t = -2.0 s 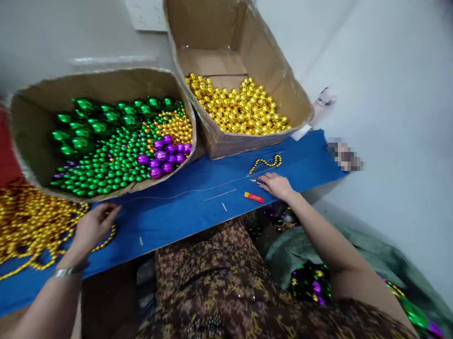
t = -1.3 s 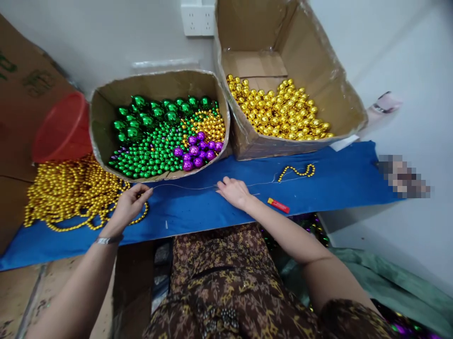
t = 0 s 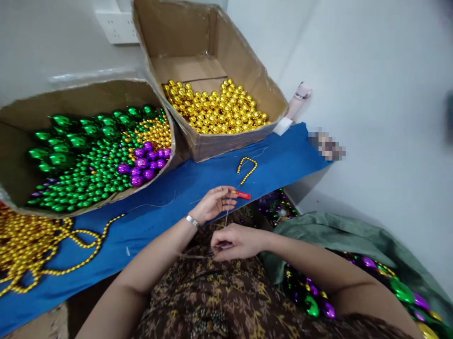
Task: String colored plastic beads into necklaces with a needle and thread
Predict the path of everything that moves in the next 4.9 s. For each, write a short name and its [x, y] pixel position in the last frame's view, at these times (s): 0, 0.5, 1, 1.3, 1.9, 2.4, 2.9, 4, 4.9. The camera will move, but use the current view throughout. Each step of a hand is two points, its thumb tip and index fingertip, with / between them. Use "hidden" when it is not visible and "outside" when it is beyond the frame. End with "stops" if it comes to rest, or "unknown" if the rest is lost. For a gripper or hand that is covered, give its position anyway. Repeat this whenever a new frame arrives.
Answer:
pink thread snips: [221, 246] [256, 210] [251, 209] [254, 200] [264, 188] stops
long beading needle: [204, 198] [204, 198] [204, 198] [204, 198] [211, 194] [216, 192] [220, 191] [214, 186] [213, 188]
left hand: [231, 188]/[234, 188] [244, 193]/[238, 185] [251, 194]/[245, 186] [245, 187]/[240, 180] [221, 183]/[217, 178] [211, 192]/[212, 192] [217, 195]/[215, 191] [212, 190]/[212, 190] [212, 190]/[213, 191]
right hand: [216, 260]/[216, 254] [256, 215]/[255, 212] [247, 210]/[249, 210] [253, 202]/[254, 200] [228, 181]/[220, 172] [222, 186]/[222, 185] [227, 183]/[227, 186] [221, 190]/[219, 194] [219, 193]/[216, 196]

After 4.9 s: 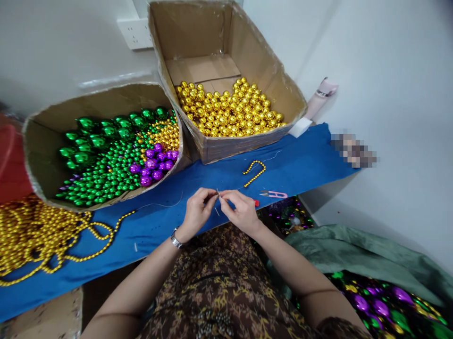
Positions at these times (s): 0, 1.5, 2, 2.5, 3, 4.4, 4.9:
long beading needle: [217, 193] hidden [191, 162] [190, 218] [182, 220] [153, 194] [157, 196]
short gold bead strand on thread: [256, 171] [250, 152] [245, 171] [240, 171] stops
small green bead: hidden hidden hidden hidden hidden [133, 179] [143, 185]
left hand: [216, 195]/[218, 195] [275, 2]/outside [186, 162]/[191, 156] [197, 218]/[200, 220] [174, 203]/[178, 194] [128, 176]/[133, 173] [139, 180]/[144, 177]
right hand: [223, 199]/[219, 202] [299, 129]/[295, 135] [259, 172]/[257, 172] [203, 216]/[192, 210] [210, 207]/[206, 209] [189, 203]/[185, 203] [190, 202]/[186, 203]

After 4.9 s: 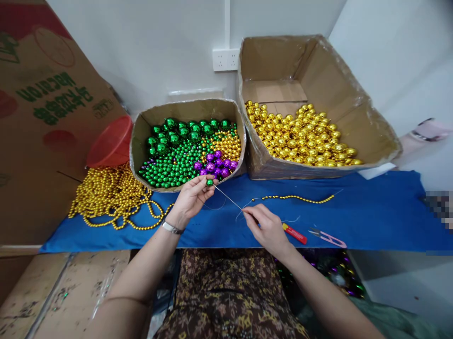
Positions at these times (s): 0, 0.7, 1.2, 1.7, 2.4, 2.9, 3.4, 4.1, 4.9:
long beading needle: [229, 199] [231, 198] [235, 197] [229, 194] [233, 204] [236, 207] [230, 209] [227, 215] [227, 213]
small green bead: [210, 183] [212, 185] [217, 184] [231, 195] [234, 206] [239, 210] [232, 211] [229, 217] [229, 214]
handful of large gold beads: hidden hidden hidden hidden hidden [291, 161] [288, 117] [189, 162] [186, 163]
left hand: [209, 179]/[212, 177] [212, 179]/[214, 178] [215, 180]/[218, 180] [233, 192]/[233, 191] [235, 201]/[237, 204] [241, 204]/[242, 209] [234, 204]/[236, 211] [231, 209]/[233, 215] [230, 210]/[232, 215]
right hand: [247, 214]/[241, 212] [251, 214]/[245, 210] [253, 214]/[246, 209] [274, 188]/[269, 180] [297, 165]/[294, 150] [291, 167]/[281, 157] [278, 118]/[276, 112] [193, 161]/[181, 149] [268, 158]/[267, 144]

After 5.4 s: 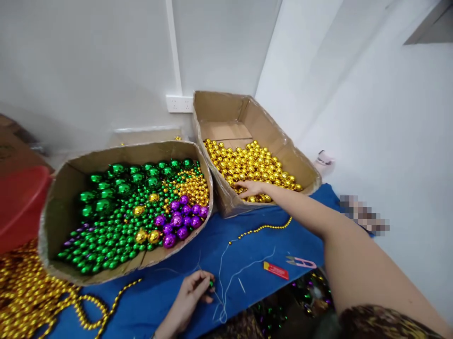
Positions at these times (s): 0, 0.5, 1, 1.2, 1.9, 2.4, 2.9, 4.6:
handful of large gold beads: hidden hidden hidden hidden hidden [242, 179] [244, 173] [159, 211]

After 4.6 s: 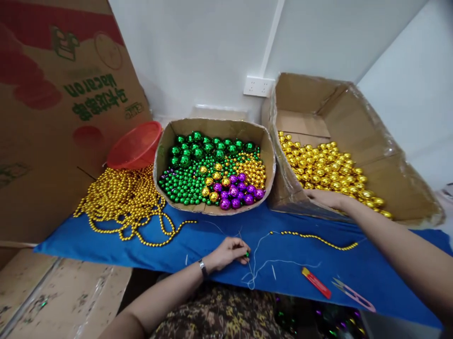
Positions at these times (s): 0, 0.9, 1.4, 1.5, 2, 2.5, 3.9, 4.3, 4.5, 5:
long beading needle: [247, 254] [226, 240] [218, 236] [222, 239] [237, 233] [230, 232] [242, 220] [238, 220] [237, 218] [235, 216]
small green bead: [248, 253] [228, 243] [225, 245] [228, 248] [245, 246] [241, 243] [251, 232] [247, 231] [246, 230] [244, 228]
left hand: [250, 249]/[250, 251] [228, 239]/[229, 238] [224, 241]/[224, 235] [228, 246]/[229, 239] [222, 204]/[224, 200] [215, 197]/[216, 193] [222, 193]/[222, 187] stops

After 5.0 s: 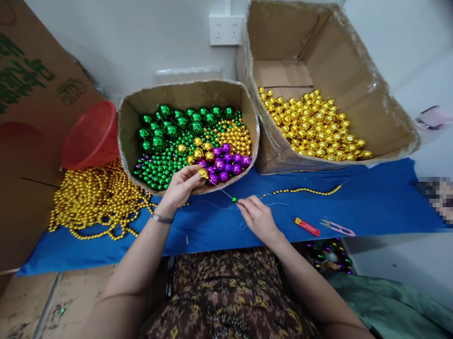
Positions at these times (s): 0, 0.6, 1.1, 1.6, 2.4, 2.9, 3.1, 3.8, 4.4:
long beading needle: [223, 190] [222, 191] [228, 194] [230, 201] [227, 201] [226, 202] [227, 203] [225, 191] [221, 188]
small green bead: [234, 200] [232, 198] [237, 202] [239, 207] [236, 207] [234, 207] [235, 209] [241, 205] [239, 204]
large gold bead: [203, 174] [204, 175] [214, 185] [216, 193] [212, 192] [210, 194] [210, 195] [232, 197] [230, 197]
left hand: [201, 173]/[202, 167] [204, 177]/[203, 167] [217, 190]/[213, 176] [221, 197]/[216, 184] [215, 194]/[211, 184] [215, 198]/[215, 182] [214, 196]/[214, 183] [207, 193]/[209, 178] [182, 174]/[184, 170]
right hand: [240, 205]/[235, 202] [237, 203]/[232, 201] [243, 206]/[239, 204] [244, 210]/[240, 209] [240, 211]/[237, 210] [239, 210]/[235, 209] [240, 212]/[236, 211] [244, 211]/[240, 210] [245, 209]/[241, 209]

